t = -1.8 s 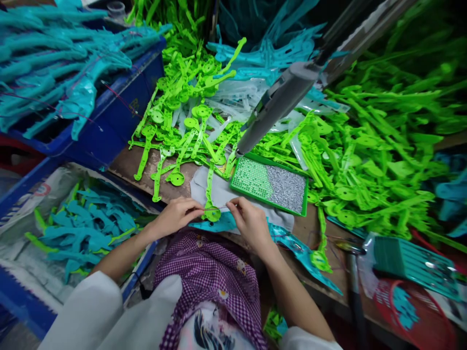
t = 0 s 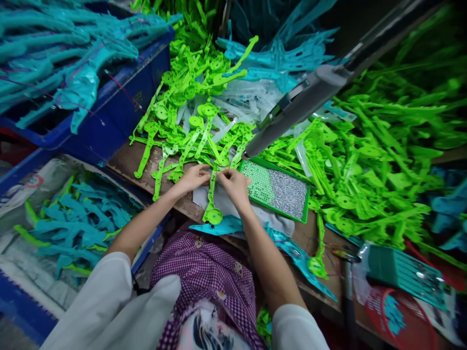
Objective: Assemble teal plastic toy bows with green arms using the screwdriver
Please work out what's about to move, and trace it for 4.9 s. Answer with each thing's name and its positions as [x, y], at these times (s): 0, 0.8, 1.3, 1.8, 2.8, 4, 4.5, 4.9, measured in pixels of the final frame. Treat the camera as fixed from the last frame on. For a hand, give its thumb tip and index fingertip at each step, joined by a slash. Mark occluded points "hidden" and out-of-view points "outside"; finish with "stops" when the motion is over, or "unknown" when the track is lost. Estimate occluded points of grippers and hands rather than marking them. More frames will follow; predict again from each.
left hand: [213, 177]/[213, 167] [221, 177]/[215, 177] [219, 177]/[213, 176] [216, 178]/[213, 175] [217, 178]/[214, 175] stops
right hand: [217, 172]/[217, 179] [217, 175]/[220, 182] [217, 176]/[214, 179] [212, 180]/[210, 182] [224, 191]/[225, 177] [214, 197]/[214, 201] stops

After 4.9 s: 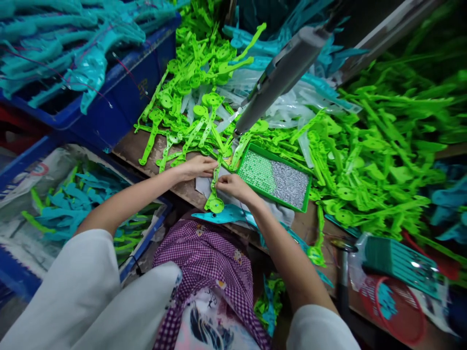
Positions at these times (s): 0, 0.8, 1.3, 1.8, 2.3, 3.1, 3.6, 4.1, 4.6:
left hand: [222, 168]/[219, 166] [220, 188]/[215, 184] [222, 173]/[215, 178] [221, 170]/[218, 168] [221, 170]/[218, 168] [215, 197]/[215, 186] [219, 197]/[214, 183] [218, 197]/[215, 184] [215, 196]/[214, 184]
right hand: [217, 185]/[219, 189] [216, 186]/[220, 190] [218, 185]/[218, 189] [218, 186]/[219, 189] [210, 200]/[209, 201] [209, 202]/[208, 207] [216, 209]/[214, 206] [224, 203]/[222, 205] [229, 219]/[223, 209]

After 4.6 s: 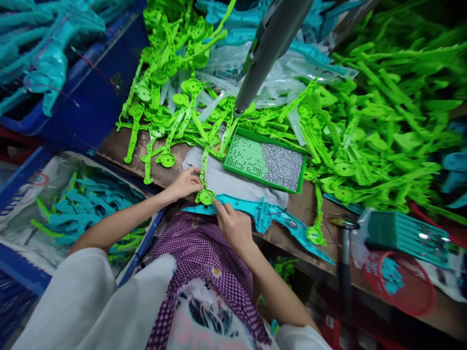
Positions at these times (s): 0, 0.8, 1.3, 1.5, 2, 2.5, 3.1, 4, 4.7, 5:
teal plastic bow body: [263, 214] [269, 211] [275, 210] [277, 210] [280, 210] [289, 213] [283, 213] [268, 210] [263, 210] [264, 210]
left hand: [203, 188]/[202, 175] [214, 204]/[221, 199] [218, 207]/[220, 202] [219, 206]/[222, 203] [222, 199]/[218, 205] [222, 198]/[218, 204] [222, 199]/[217, 204] [205, 202]/[211, 193] [204, 201]/[210, 190] [205, 200]/[210, 189]
right hand: [219, 209]/[213, 200] [226, 211]/[219, 204] [231, 197]/[233, 200] [233, 198]/[237, 203] [234, 195]/[235, 202] [246, 198]/[246, 206] [249, 200]/[248, 198] [225, 207]/[222, 198] [211, 195]/[214, 198] [211, 195]/[213, 198]

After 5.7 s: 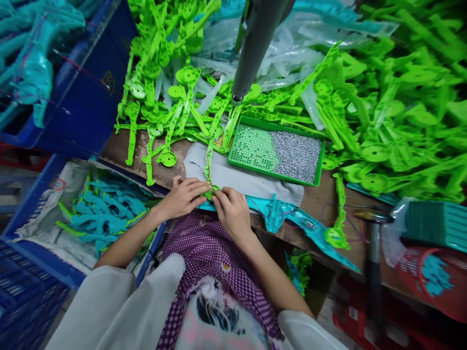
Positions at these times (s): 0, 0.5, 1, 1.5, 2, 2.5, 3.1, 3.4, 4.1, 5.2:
teal plastic bow body: [274, 213] [275, 213] [277, 212] [279, 213] [285, 211] [288, 212] [283, 213] [281, 211] [285, 211] [286, 210]
left hand: [206, 200]/[212, 188] [207, 206]/[212, 190] [209, 208]/[212, 190] [205, 197]/[206, 187] [228, 201]/[230, 193] [224, 201]/[229, 195] [227, 198]/[229, 195] [226, 196]/[225, 198] [226, 198]/[226, 197] [238, 205]/[245, 199]
right hand: [215, 198]/[214, 192] [227, 206]/[222, 198] [237, 207]/[231, 201] [300, 192]/[294, 184] [255, 200]/[256, 205] [254, 200]/[257, 207] [237, 197]/[236, 195] [236, 194]/[235, 197] [257, 207]/[252, 201] [259, 207]/[247, 198]

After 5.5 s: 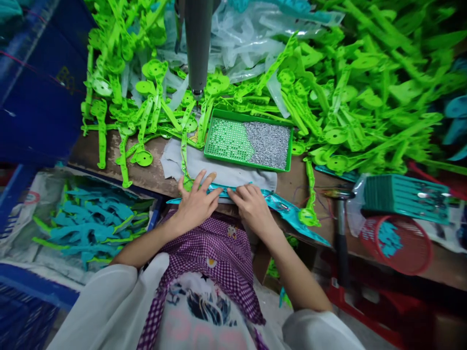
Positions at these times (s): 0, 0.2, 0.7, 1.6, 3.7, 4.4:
teal plastic bow body: [261, 197] [263, 198] [251, 200] stops
left hand: [217, 197]/[224, 191] [218, 201]/[226, 193] [183, 173]/[184, 167] [185, 175]/[186, 175] [128, 74]/[112, 59] [79, 161]/[43, 152]
right hand: [236, 197]/[223, 191] [238, 198]/[226, 192] [194, 180]/[192, 181] [189, 179]/[186, 180] [209, 210]/[201, 205] [186, 222]/[178, 221]

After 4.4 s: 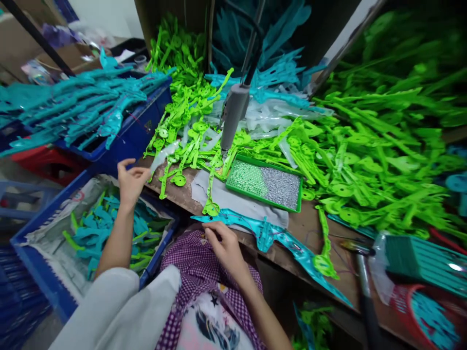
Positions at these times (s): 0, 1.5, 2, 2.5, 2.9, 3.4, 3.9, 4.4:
translucent plastic arm cover: [163, 156] [183, 187] [200, 186] [202, 185] [200, 185] [199, 191] [199, 191] [200, 185]
left hand: [147, 170]/[132, 160] [181, 190]/[182, 184] [200, 188]/[198, 176] [201, 186]/[199, 177] [201, 181]/[197, 167] [211, 173]/[210, 163] [214, 172]/[209, 161] [201, 184]/[197, 174]
right hand: [208, 229]/[202, 227] [217, 219]/[215, 212] [221, 209]/[221, 202] [211, 179]/[212, 176] [211, 179]/[212, 174] [211, 185]/[215, 175] stops

